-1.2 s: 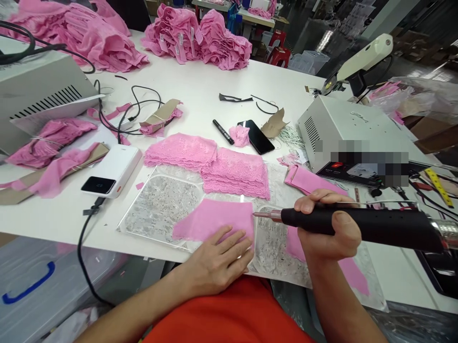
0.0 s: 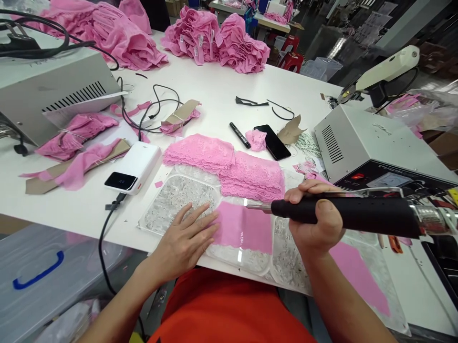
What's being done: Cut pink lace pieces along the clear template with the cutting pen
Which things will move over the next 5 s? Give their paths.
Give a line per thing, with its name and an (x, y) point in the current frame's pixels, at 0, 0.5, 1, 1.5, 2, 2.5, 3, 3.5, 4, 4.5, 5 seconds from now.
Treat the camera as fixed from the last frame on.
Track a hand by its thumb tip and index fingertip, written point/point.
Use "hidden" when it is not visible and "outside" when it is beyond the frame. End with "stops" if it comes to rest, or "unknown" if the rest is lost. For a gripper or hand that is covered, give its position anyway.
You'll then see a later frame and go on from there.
black cutting pen: (351, 213) (332, 211) (297, 207) (292, 208) (288, 212) (278, 217) (263, 229) (260, 230) outside outside outside
left hand: (209, 236)/(220, 229) (200, 246)/(212, 238) (190, 254)/(204, 243) (192, 254)/(204, 245) (189, 259)/(202, 247) (186, 264)/(200, 252) (185, 265)/(198, 255) (186, 264)/(198, 254) (235, 258)/(252, 255) (312, 240)/(318, 237) (307, 222)/(308, 225)
right hand: (318, 201)/(312, 194) (303, 199)/(298, 195) (269, 198)/(266, 193) (264, 201)/(262, 193) (264, 204)/(261, 197) (252, 212)/(251, 207) (238, 223)/(234, 212) (234, 224)/(230, 214) outside/(444, 232) outside/(447, 244) outside

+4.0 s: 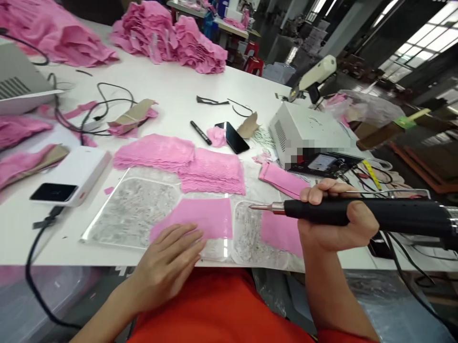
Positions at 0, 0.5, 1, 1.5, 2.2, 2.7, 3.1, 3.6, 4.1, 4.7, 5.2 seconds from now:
black cutting pen: (372, 213) (378, 221) (385, 228) (387, 227) (452, 227) (397, 215) (368, 211) (363, 209) (363, 206) (457, 267) (441, 261)
left hand: (192, 252)/(206, 246) (265, 222)/(270, 219) (264, 207)/(265, 210) (272, 229)/(275, 227) (262, 239)/(272, 237) (265, 246)/(273, 237) (271, 253)/(274, 237) (271, 254)/(274, 236) (269, 251)/(273, 237) (312, 258)/(312, 242) (309, 261)/(313, 242)
right hand: (352, 203)/(332, 194) (357, 213)/(347, 204) (364, 218)/(355, 208) (368, 217)/(357, 208) (438, 211)/(413, 207) (371, 204)/(358, 197) (346, 202)/(338, 195) (341, 200)/(333, 194) (340, 198)/(333, 193) (436, 253)/(421, 239) (419, 247)/(406, 235)

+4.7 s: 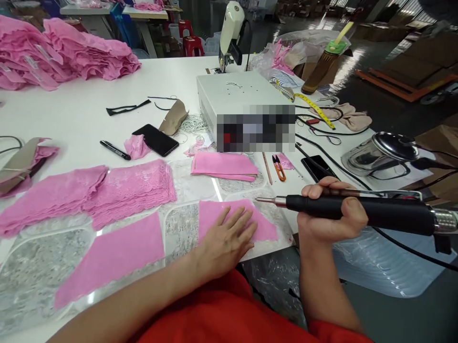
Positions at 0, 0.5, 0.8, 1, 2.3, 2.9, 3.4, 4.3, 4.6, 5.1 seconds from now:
black cutting pen: (365, 211) (352, 208) (343, 206) (340, 204) (418, 245) (414, 243) (390, 230) (357, 217) (359, 216) (316, 206)
left hand: (255, 244)/(257, 225) (257, 246)/(260, 224) (258, 250)/(261, 225) (259, 250)/(260, 225) (259, 251)/(263, 230) (259, 252)/(264, 229) (261, 254)/(264, 230) (261, 256)/(264, 231) (263, 259)/(264, 232) (212, 241)/(216, 221)
right hand: (346, 201)/(333, 189) (332, 199)/(321, 189) (325, 199)/(314, 188) (322, 197)/(312, 187) (384, 234)/(364, 216) (380, 233)/(362, 220) (357, 222)/(343, 208) (329, 209)/(321, 200) (330, 210)/(322, 200) (290, 198)/(288, 190)

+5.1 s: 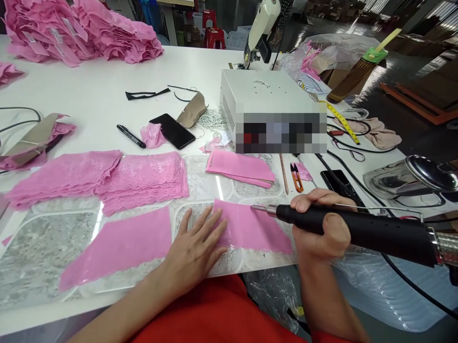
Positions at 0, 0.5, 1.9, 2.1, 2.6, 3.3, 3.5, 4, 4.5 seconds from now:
black cutting pen: (356, 230) (354, 225) (316, 214) (304, 215) (302, 216) (298, 229) (296, 228) (313, 234) (304, 234)
left hand: (222, 244)/(227, 223) (220, 249)/(225, 229) (212, 274)/(217, 249) (215, 280)/(218, 251) (216, 280)/(218, 252) (215, 286)/(218, 257) (215, 288)/(217, 259) (204, 290)/(207, 274) (212, 286)/(217, 262)
right hand: (323, 215)/(320, 206) (318, 212)/(314, 202) (280, 207)/(276, 198) (269, 211)/(265, 201) (264, 212)/(259, 203) (264, 226)/(258, 218) (265, 227)/(259, 217) (284, 231)/(276, 220) (274, 231)/(268, 221)

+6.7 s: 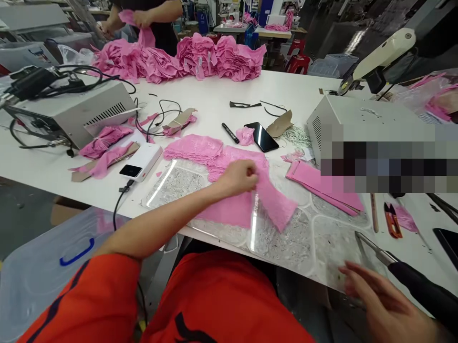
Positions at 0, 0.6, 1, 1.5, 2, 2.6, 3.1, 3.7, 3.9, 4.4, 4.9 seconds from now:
pink lined lace panel: (228, 210) (221, 207) (219, 210) (213, 205) (205, 198) hidden hidden hidden hidden hidden hidden
pink lined lace panel: (273, 200) (226, 205) (224, 208) (205, 205) (211, 194) (191, 148) stops
sheer pink lace piece: hidden hidden hidden hidden hidden hidden (233, 160) (237, 160) (236, 161) (231, 190) (224, 206)
sheer pink lace piece: hidden hidden hidden hidden hidden hidden hidden hidden hidden (221, 190) (207, 206)
left hand: (252, 180)/(256, 181) (191, 212)/(195, 213) (185, 214)/(189, 212) (194, 221)/(193, 223) (173, 182)/(173, 186) (168, 144)/(169, 147) (209, 168)/(210, 168) (216, 159)/(216, 162) (216, 157)/(217, 162) (201, 198)/(199, 203) (184, 211)/(187, 210)
right hand: (348, 269)/(345, 263) (255, 223)/(248, 216) (251, 226)/(246, 223) unknown

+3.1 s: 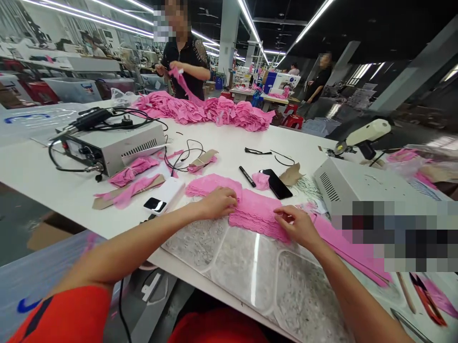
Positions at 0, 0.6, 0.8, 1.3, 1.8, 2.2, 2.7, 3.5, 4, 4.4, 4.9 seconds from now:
sheer pink lace piece: (255, 204) (257, 204) (257, 204) (254, 237) (249, 256) (248, 256) (246, 253) (248, 255) (318, 288) (327, 299) (328, 300)
sheer pink lace piece: hidden hidden hidden (255, 240) (245, 259) (244, 260) (241, 258) (245, 271) (266, 258) (281, 254) (281, 254)
left hand: (232, 209)/(233, 208) (238, 200)/(238, 203) (240, 198)/(239, 203) (227, 242)/(223, 248) (209, 257)/(211, 256) (209, 253)/(207, 261) (209, 255)/(207, 261) (212, 256)/(220, 251) (227, 259)/(232, 256) (279, 292)/(290, 282) (290, 274)/(296, 274)
right hand: (276, 214)/(272, 212) (270, 218)/(271, 212) (264, 215)/(266, 210) (274, 260)/(267, 262) (265, 291)/(257, 284) (267, 293)/(257, 286) (248, 279)/(239, 278) (256, 239)/(257, 243) (366, 310)/(367, 314) (398, 340)/outside outside

